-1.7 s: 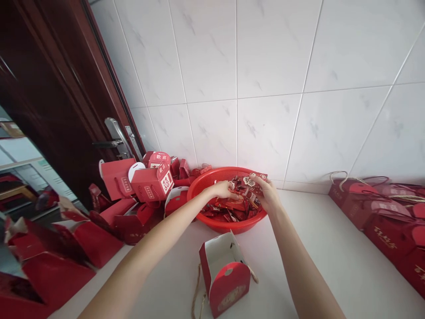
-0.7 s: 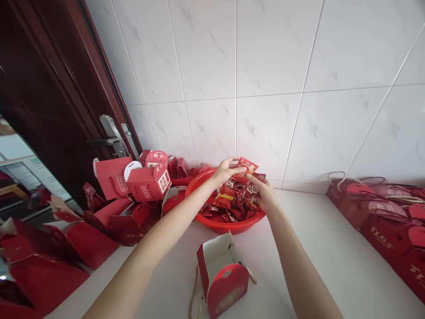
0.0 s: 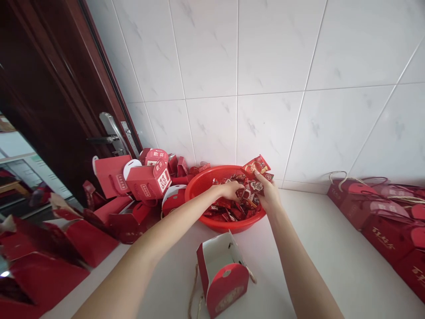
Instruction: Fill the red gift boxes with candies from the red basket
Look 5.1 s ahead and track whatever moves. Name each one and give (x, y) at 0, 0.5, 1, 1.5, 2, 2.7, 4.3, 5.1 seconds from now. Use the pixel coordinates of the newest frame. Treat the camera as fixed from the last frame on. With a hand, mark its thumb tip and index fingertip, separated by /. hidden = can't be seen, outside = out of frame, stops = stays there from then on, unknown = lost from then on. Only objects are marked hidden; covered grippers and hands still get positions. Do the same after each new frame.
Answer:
bunch of red candy packets: (258, 175) (259, 174) (258, 174) (254, 176) (249, 178) (246, 179) (244, 175) (253, 177)
left hand: (241, 204)/(244, 195) (231, 189)/(231, 189) (227, 176)/(229, 174) (223, 172)/(228, 170) (224, 169)/(225, 162) (229, 178)/(229, 173) (243, 171)/(244, 167) (236, 186)/(232, 190)
right hand: (253, 170)/(256, 172) (254, 170)/(256, 172) (253, 171)/(256, 172) (249, 173)/(252, 174) (247, 175)/(249, 174) (241, 177)/(242, 178) (245, 170)/(245, 170) (252, 171)/(256, 174)

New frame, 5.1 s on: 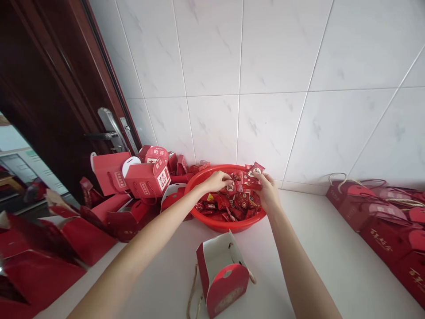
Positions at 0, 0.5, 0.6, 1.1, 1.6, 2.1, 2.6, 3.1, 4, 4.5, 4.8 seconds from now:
red gift box with rope handles: (222, 274) (222, 274) (222, 274) (222, 274) (222, 274) (222, 274) (222, 274) (222, 274) (222, 274) (222, 273) (230, 267)
bunch of red candy packets: (253, 177) (252, 177) (252, 178) (252, 178) (252, 178) (252, 178) (252, 178) (251, 178) (253, 196) (243, 218) (236, 225)
small red wrapped candy: hidden hidden hidden hidden hidden hidden hidden hidden (215, 248) (213, 258) (212, 264)
left hand: (235, 185)/(231, 189) (223, 177)/(229, 173) (223, 180)/(230, 178) (206, 210)/(216, 212) (214, 211)/(217, 205) (202, 190)/(213, 190) (205, 201)/(210, 198) (210, 200)/(210, 198) (220, 255)/(231, 242) (215, 254)/(214, 252) (216, 260)/(226, 238)
right hand: (253, 171)/(256, 174) (252, 172)/(254, 175) (251, 172)/(254, 174) (251, 172)/(253, 174) (251, 172)/(253, 175) (250, 173)/(253, 175) (250, 173)/(252, 174) (249, 173)/(252, 175) (245, 205)/(251, 187) (229, 219)/(232, 202) (221, 231)/(224, 214)

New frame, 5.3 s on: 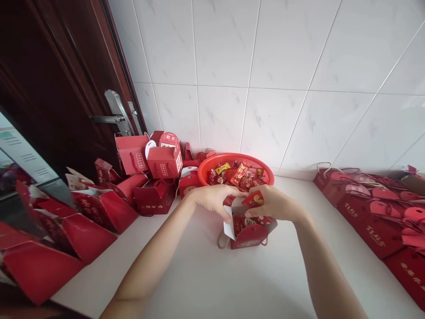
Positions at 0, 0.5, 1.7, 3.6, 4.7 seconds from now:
red gift box with rope handles: (250, 224) (246, 219) (247, 218) (250, 232) (246, 234)
bunch of red candy packets: (255, 204) (255, 201) (258, 207) (257, 218) hidden
left hand: (231, 225)/(249, 200) (231, 217)/(247, 203) (227, 217)/(249, 191) (239, 238)/(242, 224) (238, 240)/(242, 225)
right hand: (246, 214)/(249, 208) (248, 201)/(243, 196) (260, 202)/(262, 203) (267, 216)/(265, 218) unknown

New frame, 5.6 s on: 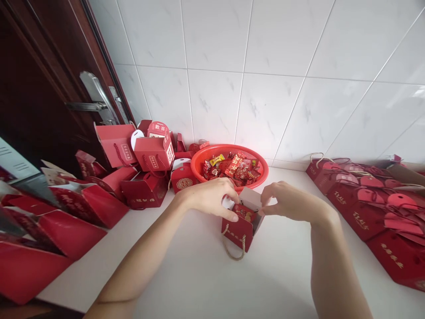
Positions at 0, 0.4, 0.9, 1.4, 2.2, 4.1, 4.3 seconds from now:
red gift box with rope handles: (242, 221) (242, 224) (242, 224) (242, 226) (244, 227) (263, 219) (261, 219)
left hand: (237, 220)/(238, 211) (228, 214)/(230, 211) (229, 212)/(234, 203) (244, 218)/(240, 212) (250, 221)/(246, 208) unknown
right hand: (259, 210)/(264, 210) (265, 215)/(258, 211) (257, 222)/(255, 220) (265, 217)/(259, 206) (257, 205)/(258, 199) (276, 196)/(265, 188) (278, 190)/(268, 183)

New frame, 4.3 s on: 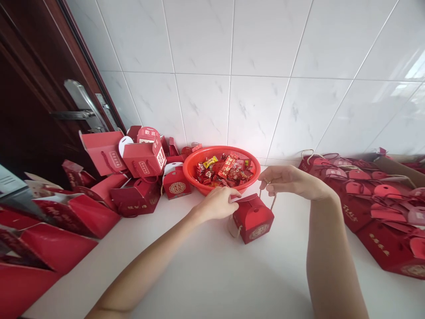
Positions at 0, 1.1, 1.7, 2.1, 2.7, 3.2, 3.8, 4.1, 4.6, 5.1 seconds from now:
red gift box with rope handles: (253, 219) (253, 217) (255, 218) (258, 214) (279, 196) (272, 199) (275, 195) (271, 204) (259, 220) (257, 218)
left hand: (234, 206)/(242, 198) (236, 219)/(226, 220) (229, 213)/(230, 218) (247, 175)/(247, 184) (290, 166)/(288, 169) (278, 189)/(267, 167) (276, 193)/(266, 182) (270, 198)/(259, 190) (262, 216)/(254, 206) (262, 215)/(254, 204)
right hand: (266, 189)/(258, 183) (258, 186)/(253, 182) (261, 185)/(259, 183) (266, 170)/(264, 174) (275, 165)/(272, 150) (272, 165)/(271, 157) (280, 161)/(281, 150) (268, 167)/(267, 154) (259, 202)/(249, 190) (256, 195)/(247, 184)

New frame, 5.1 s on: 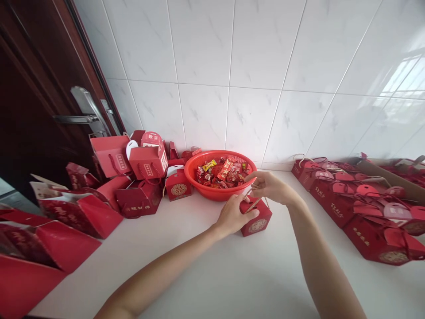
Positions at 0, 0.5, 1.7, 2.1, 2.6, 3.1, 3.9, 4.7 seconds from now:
red gift box with rope handles: (255, 215) (257, 214) (259, 224) (275, 227) outside hidden hidden hidden
left hand: (259, 212)/(251, 203) (260, 221)/(252, 195) (259, 226)/(251, 202) (249, 217)/(244, 198) (251, 221)/(251, 215) (251, 225)/(251, 219) (250, 226)/(251, 221) (164, 152)/(172, 148)
right hand: (254, 194)/(245, 185) (272, 193)/(257, 190) (258, 201)/(259, 197) (286, 194)/(286, 185) outside unknown

